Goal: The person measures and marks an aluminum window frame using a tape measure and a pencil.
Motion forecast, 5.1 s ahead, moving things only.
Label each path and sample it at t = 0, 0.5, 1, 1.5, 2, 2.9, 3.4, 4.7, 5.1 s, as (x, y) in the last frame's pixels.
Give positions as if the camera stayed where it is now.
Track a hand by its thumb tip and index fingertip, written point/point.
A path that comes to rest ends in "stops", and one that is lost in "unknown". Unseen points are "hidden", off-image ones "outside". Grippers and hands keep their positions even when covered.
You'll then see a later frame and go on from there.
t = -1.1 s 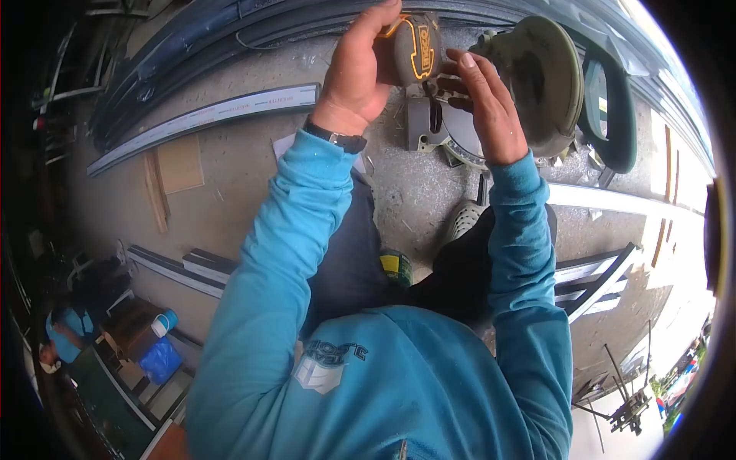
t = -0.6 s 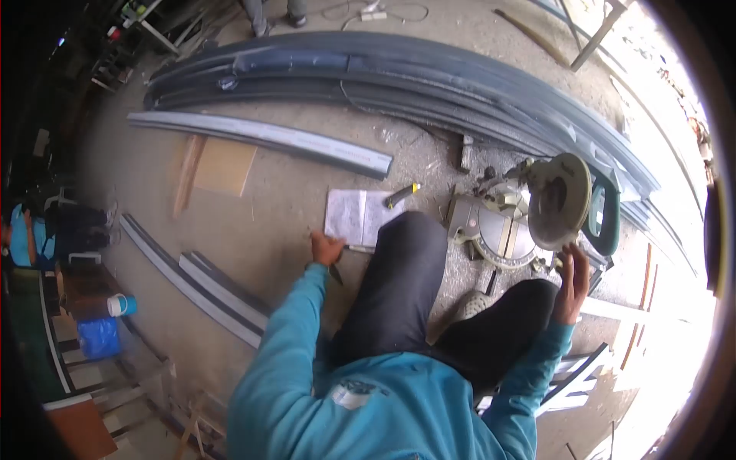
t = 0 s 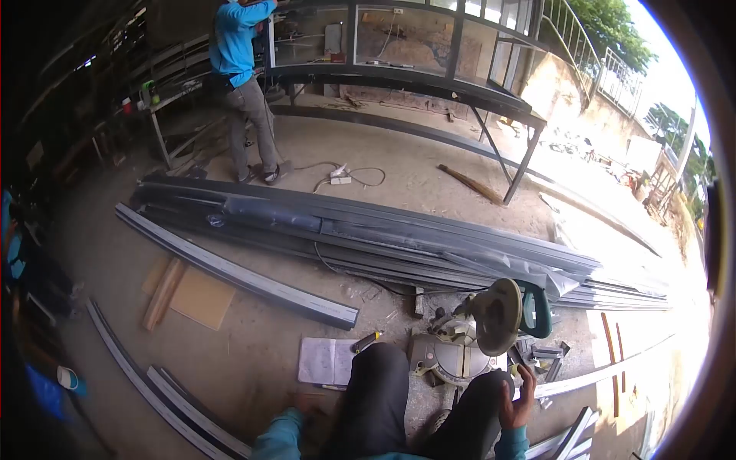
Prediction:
brown-framed eyeglasses: hidden hidden (485, 381) (449, 325) (439, 328) (445, 330) (446, 331) hidden hidden
left hand: (317, 406)/(297, 390) outside (441, 389)/(434, 358) (430, 318)/(426, 316) (425, 317)/(421, 314) (424, 321)/(421, 317) (428, 325)/(426, 321) (435, 437)/(449, 423) (442, 432)/(447, 420)

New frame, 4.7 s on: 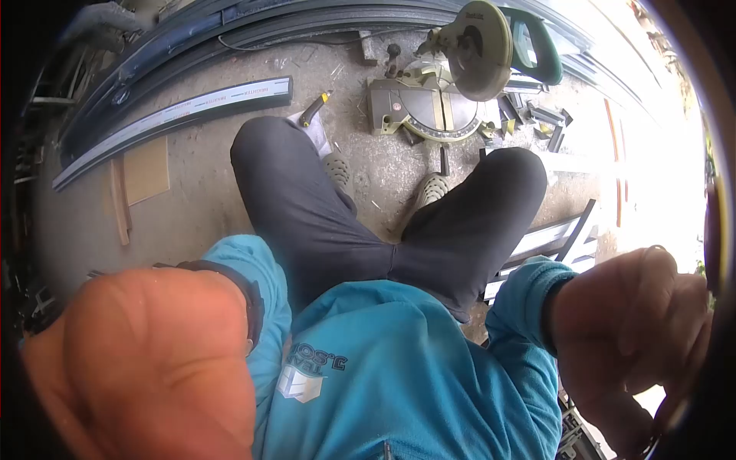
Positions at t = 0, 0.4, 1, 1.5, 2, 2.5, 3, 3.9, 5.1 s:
left hand: (266, 374)/(243, 380) (251, 394)/(213, 377) (352, 50)/(352, 50) (384, 82)/(361, 80) (186, 187)/(166, 192) (251, 291)/(235, 306) (236, 301)/(232, 315) (257, 292)/(241, 297) (275, 286)/(261, 311)
right hand: (628, 427)/(671, 391) (654, 393)/(697, 312) (512, 132)/(509, 104) unknown

